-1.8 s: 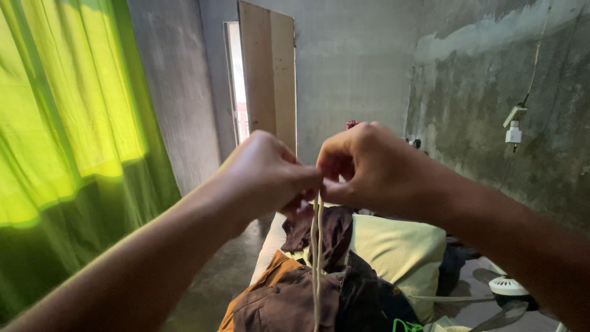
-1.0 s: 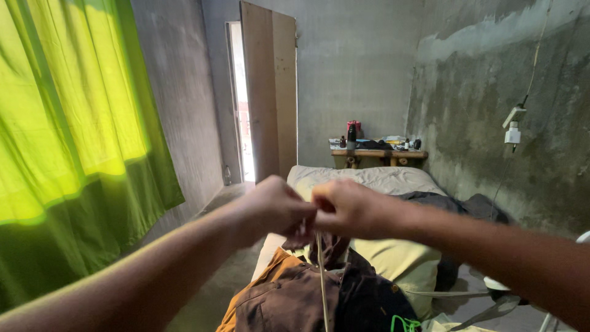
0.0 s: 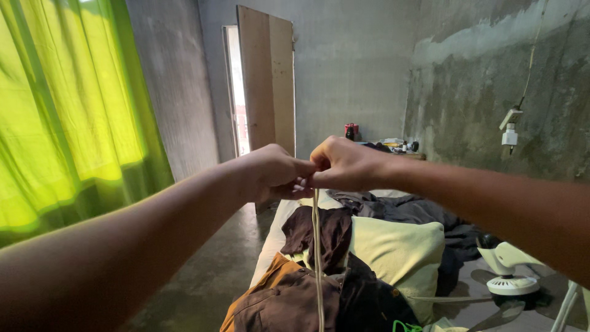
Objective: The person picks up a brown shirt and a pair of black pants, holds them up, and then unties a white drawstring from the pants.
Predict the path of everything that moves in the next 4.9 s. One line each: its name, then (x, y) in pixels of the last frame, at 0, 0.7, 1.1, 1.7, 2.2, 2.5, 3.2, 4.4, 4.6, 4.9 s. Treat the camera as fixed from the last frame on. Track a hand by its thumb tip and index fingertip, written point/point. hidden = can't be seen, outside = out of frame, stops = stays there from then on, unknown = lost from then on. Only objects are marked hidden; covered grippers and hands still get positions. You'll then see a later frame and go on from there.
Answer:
white drawstring: (317, 254) (319, 260) (323, 242) (331, 252) (327, 252) (335, 251) (341, 238) (349, 239) (355, 241) (347, 245)
left hand: (317, 167)/(312, 182) (314, 169)/(317, 187) (316, 162)/(320, 177) (332, 170)/(321, 191) (334, 182)/(324, 200) (336, 176)/(333, 196) (336, 154)/(335, 173) (341, 133)/(339, 160) (339, 141)/(343, 160) (346, 148)/(343, 177)
right hand: (305, 186)/(321, 186) (315, 186)/(327, 190) (326, 169)/(332, 167) (331, 189)/(333, 180) (334, 200)/(338, 190) (331, 197)/(342, 184) (348, 164)/(343, 159) (359, 142)/(363, 143) (354, 154)/(355, 156) (359, 151)/(357, 151)

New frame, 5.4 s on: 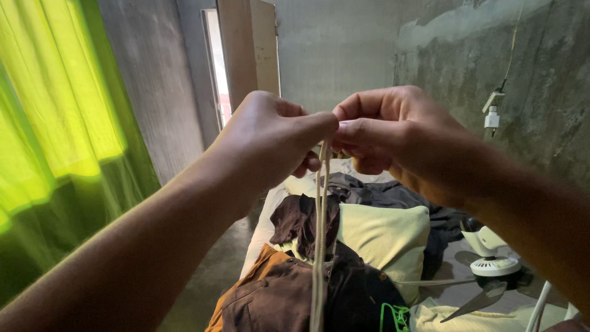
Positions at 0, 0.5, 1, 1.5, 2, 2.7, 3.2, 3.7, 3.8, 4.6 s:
white drawstring: (321, 231) (331, 226) (325, 234) (332, 233) (318, 232) (307, 215) (331, 212) (321, 211) (327, 215) (318, 219)
left hand: (338, 122)/(322, 152) (332, 116)/(329, 139) (334, 131)/(332, 145) (315, 135)/(317, 151) (316, 138)/(320, 159) (305, 114)/(309, 127) (310, 102)/(313, 115) (327, 121)/(329, 119) (326, 123)/(327, 125) (326, 127)/(315, 146)
right hand: (339, 133)/(337, 138) (344, 136)/(342, 133) (338, 150)/(338, 145) (335, 151)/(337, 152) (326, 152)/(328, 149) (327, 126)/(316, 127) (338, 111)/(334, 122) (342, 119)/(331, 131) (344, 118)/(330, 131) (339, 130)/(336, 134)

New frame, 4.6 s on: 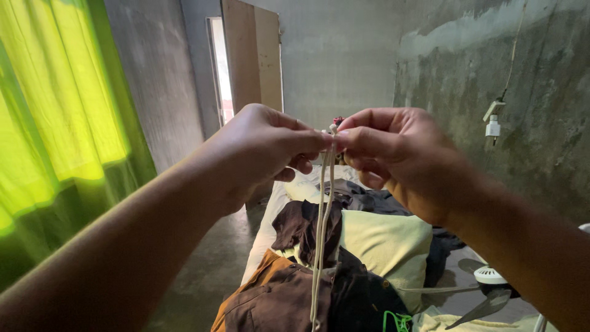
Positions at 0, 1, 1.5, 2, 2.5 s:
left hand: (332, 134)/(320, 153) (325, 138)/(323, 152) (329, 138)/(327, 156) (325, 128)/(322, 155) (307, 126)/(309, 147)
right hand: (344, 138)/(342, 141) (335, 143)/(327, 137) (352, 139)/(340, 144) (345, 139)/(339, 152) (325, 144)/(322, 137)

